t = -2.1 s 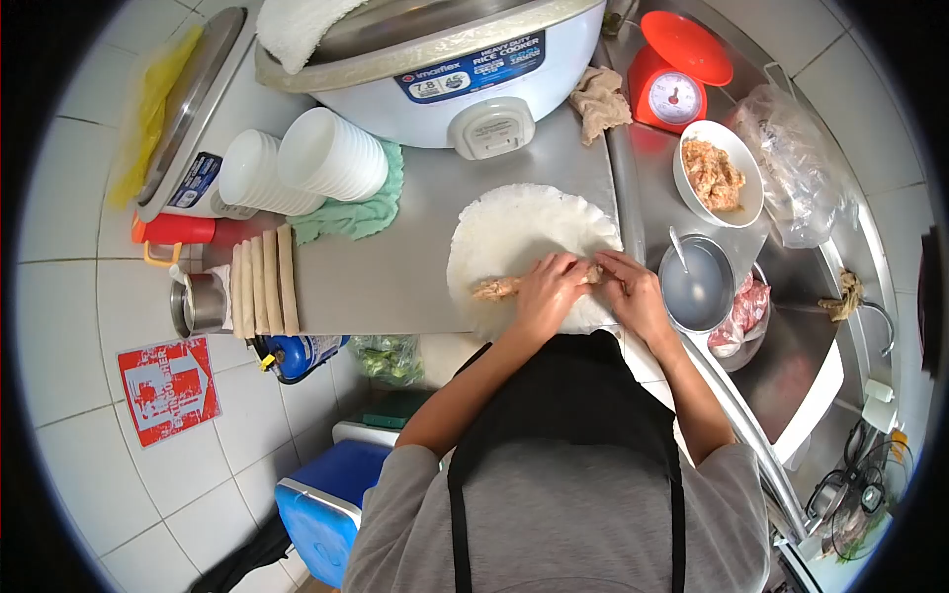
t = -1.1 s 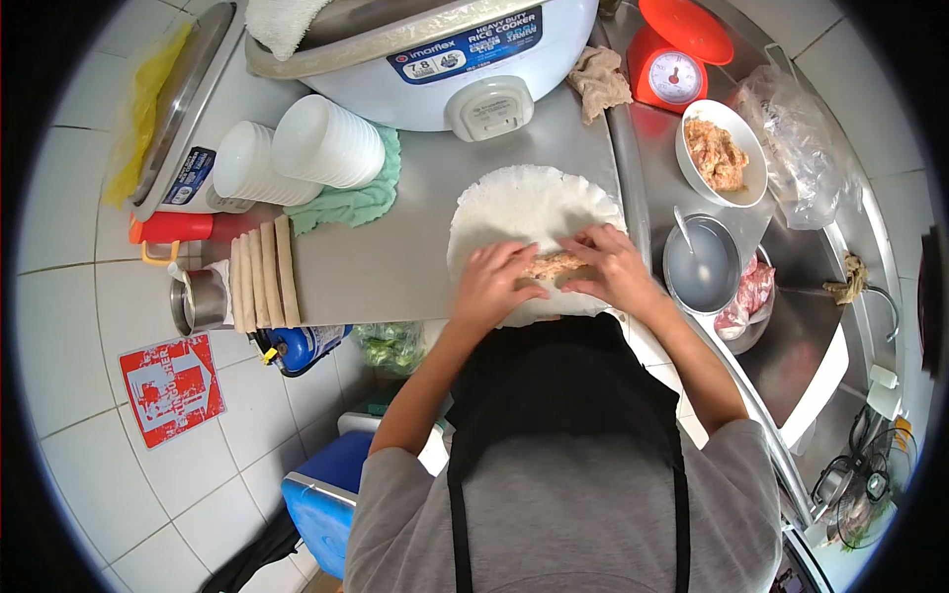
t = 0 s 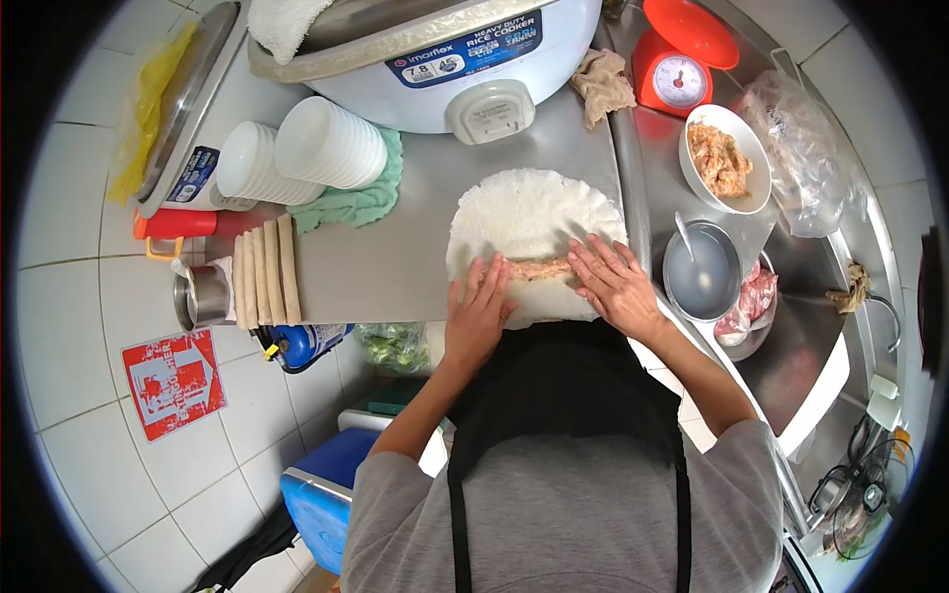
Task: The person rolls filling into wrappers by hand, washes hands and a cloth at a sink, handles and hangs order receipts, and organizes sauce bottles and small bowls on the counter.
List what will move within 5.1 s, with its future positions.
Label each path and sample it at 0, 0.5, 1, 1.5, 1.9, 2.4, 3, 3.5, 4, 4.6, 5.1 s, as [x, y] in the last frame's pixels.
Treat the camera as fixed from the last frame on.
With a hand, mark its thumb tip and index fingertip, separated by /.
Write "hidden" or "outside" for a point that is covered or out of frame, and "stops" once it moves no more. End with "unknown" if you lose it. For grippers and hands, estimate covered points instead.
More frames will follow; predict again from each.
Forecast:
round white spring roll wrapper: [537, 248] [537, 248] [537, 248] [537, 248] [537, 248] [537, 248] [537, 248] [537, 248] [537, 248] [536, 248] [534, 221]
left hand: [512, 304]/[504, 265] [567, 286]/[566, 254] [572, 287]/[568, 252] [479, 289]/[472, 276] [497, 288]/[490, 261] [533, 288]/[528, 259] [564, 289]/[559, 250] [560, 282]/[555, 256] [512, 288]/[507, 259] [523, 295]/[518, 261] [517, 276]/[512, 243]
right hand: [581, 293]/[571, 254] [606, 274]/[603, 246] [595, 287]/[592, 244] [518, 285]/[517, 267] [538, 281]/[539, 261] [589, 283]/[583, 246] [584, 280]/[579, 243] [583, 278]/[578, 245] [596, 322]/[573, 295] [584, 303]/[575, 290] [573, 195]/[579, 174]

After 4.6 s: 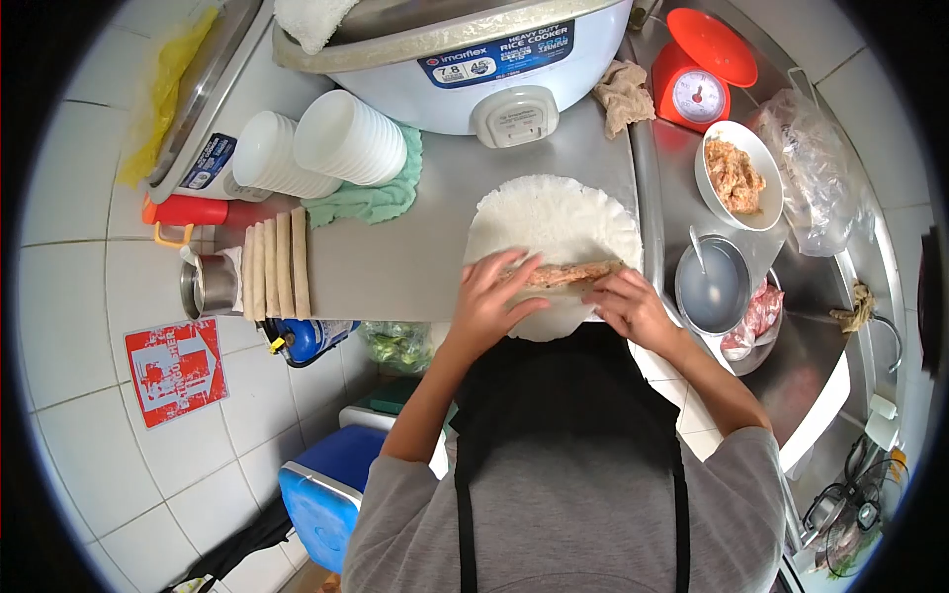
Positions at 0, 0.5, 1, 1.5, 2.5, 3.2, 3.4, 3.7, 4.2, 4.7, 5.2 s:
round white spring roll wrapper: [553, 255] [551, 228] [550, 228] [552, 240] stops
left hand: [540, 301]/[536, 268] [533, 282]/[530, 249] [550, 279]/[543, 248] [591, 193]/[587, 194] [586, 192]/[585, 194] [586, 192]/[586, 193] [584, 193]/[586, 193] [586, 193]/[586, 194] [585, 187]/[588, 187] [589, 275]/[580, 258] [586, 287]/[582, 267]
right hand: [598, 312]/[590, 299] [593, 204]/[599, 184] [599, 274]/[597, 249] [599, 271]/[599, 252] [610, 277]/[611, 259] [580, 279]/[583, 262] [563, 276]/[565, 259] [533, 276]/[531, 258] [533, 270]/[530, 254] [531, 186]/[530, 175] [601, 228]/[600, 216]

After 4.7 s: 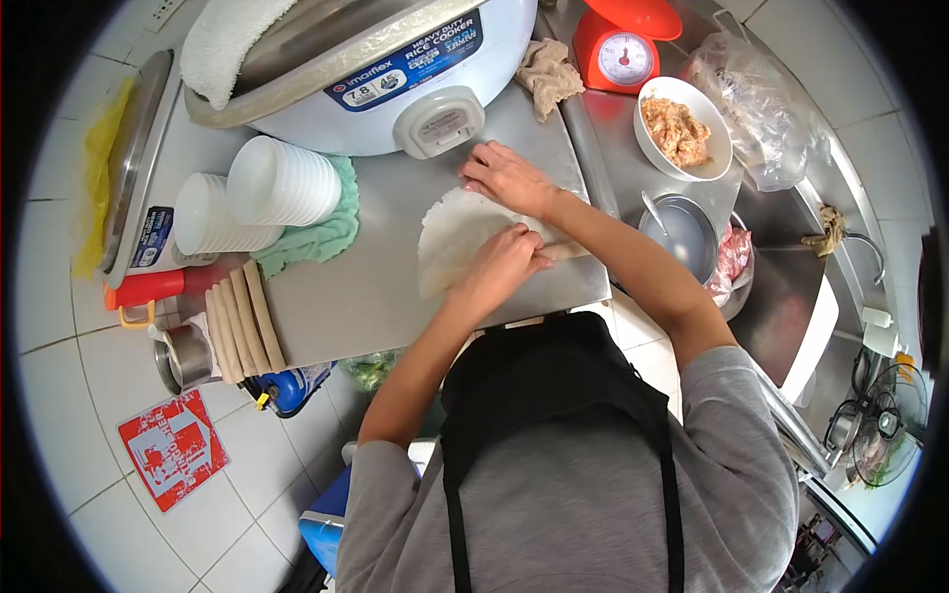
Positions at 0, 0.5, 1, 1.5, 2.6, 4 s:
left hand: [547, 265]/[535, 249] [548, 276]/[539, 258] [541, 277]/[537, 259] [542, 281]/[533, 259] [499, 284]/[497, 270] [445, 252]/[448, 234]
right hand: [470, 188]/[467, 178] [549, 215]/[546, 203] [578, 269]/[573, 251] [558, 273]/[555, 258] [518, 289]/[511, 276] [473, 304]/[463, 287]

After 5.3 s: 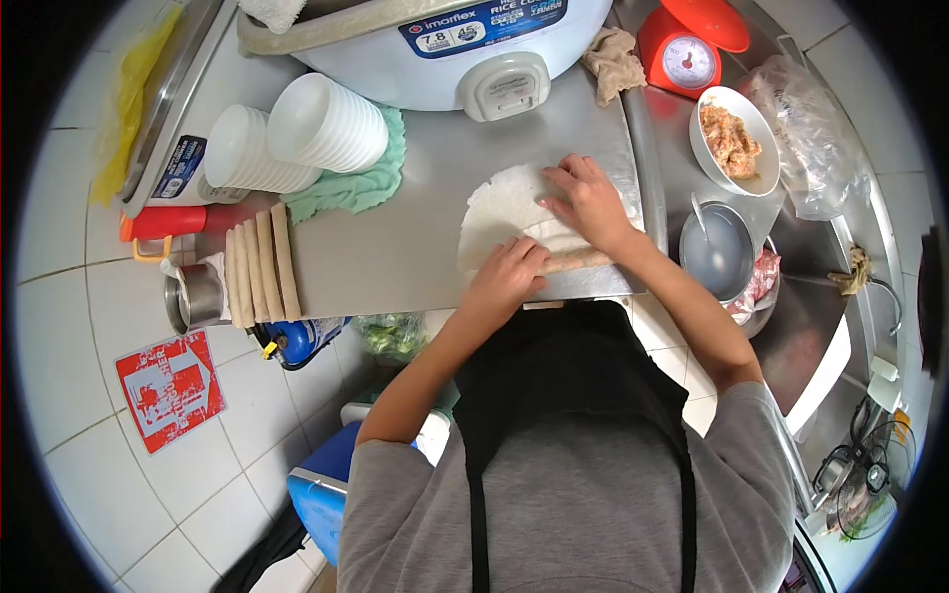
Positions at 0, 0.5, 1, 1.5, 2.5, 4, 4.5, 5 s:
round white spring roll wrapper: [544, 227] [535, 207] [538, 209] [541, 211] [542, 212] [546, 215] stops
left hand: [542, 285]/[544, 260] [549, 262]/[544, 240] [545, 263]/[541, 242] [583, 263]/[574, 241] [578, 264]/[573, 245] [512, 267]/[509, 246] [505, 271]/[505, 247] [492, 277]/[492, 254]
right hand: [548, 200]/[548, 176] [538, 175]/[543, 160] [580, 258]/[579, 240] [537, 168]/[538, 142] [606, 267]/[608, 247] [550, 267]/[550, 251] [524, 271]/[518, 249] [502, 271]/[500, 249]

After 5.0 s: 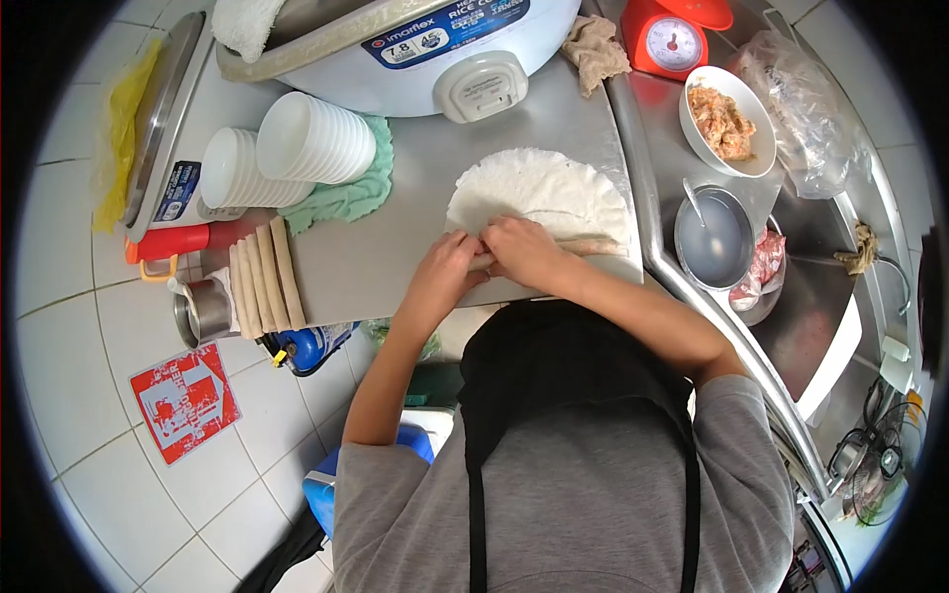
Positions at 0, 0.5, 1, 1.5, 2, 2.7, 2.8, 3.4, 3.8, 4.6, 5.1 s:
round white spring roll wrapper: [535, 213] [539, 216] [539, 216] [536, 213] [535, 205] [538, 188] [537, 187] [532, 189] [526, 200] stops
left hand: [484, 277]/[482, 254] [478, 276]/[477, 258] [488, 273]/[481, 248] [531, 262]/[536, 233] [534, 250]/[540, 217] [545, 223]/[548, 190] [546, 221]/[549, 188] [557, 213]/[556, 186] [550, 220]/[551, 195] [501, 224]/[500, 194] [503, 226]/[500, 200]
right hand: [495, 270]/[492, 248] [569, 261]/[567, 241] [583, 277]/[576, 247] [570, 265]/[549, 238] [567, 242]/[550, 219] [568, 213]/[555, 193] [580, 209]/[579, 192] [692, 226]/[688, 221] [595, 187]/[582, 186] [502, 183]/[465, 175] [524, 207]/[487, 189]

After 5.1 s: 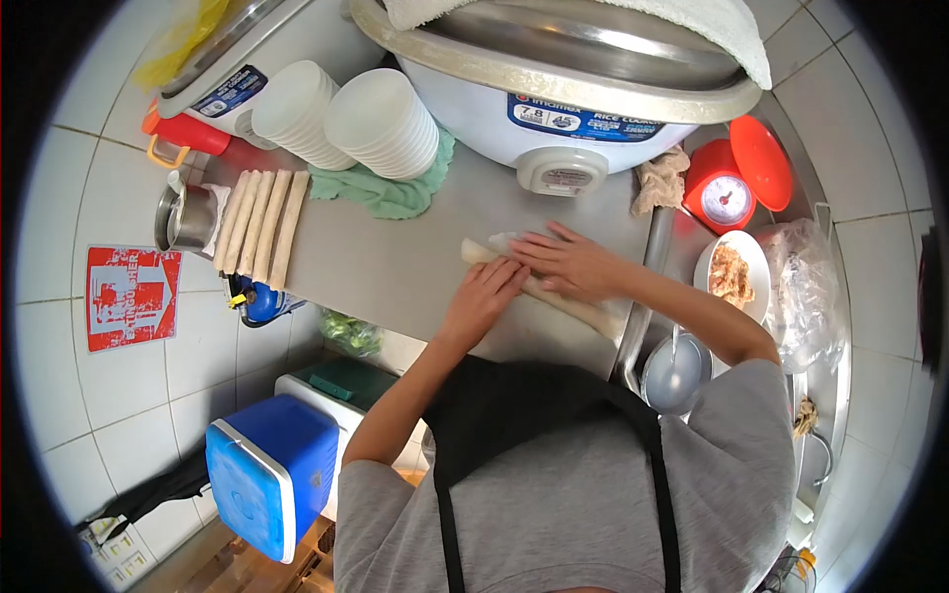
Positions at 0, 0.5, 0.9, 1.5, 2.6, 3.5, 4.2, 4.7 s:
round white spring roll wrapper: [541, 286] [553, 284] [556, 283] [553, 278] [569, 244] [544, 293] [550, 315] [583, 295]
left hand: [514, 295]/[523, 272] [527, 292]/[542, 265] [534, 294]/[556, 272] [536, 294]/[552, 269] [539, 251]/[560, 223] [496, 286]/[505, 256] [529, 344]/[545, 307] [588, 313]/[598, 285]
right hand: [541, 289]/[517, 257] [564, 321]/[567, 291] [598, 333]/[614, 308] [571, 307]/[577, 277] [584, 255]/[587, 234] [558, 317]/[571, 286] [551, 330]/[568, 295] [615, 319]/[620, 303]

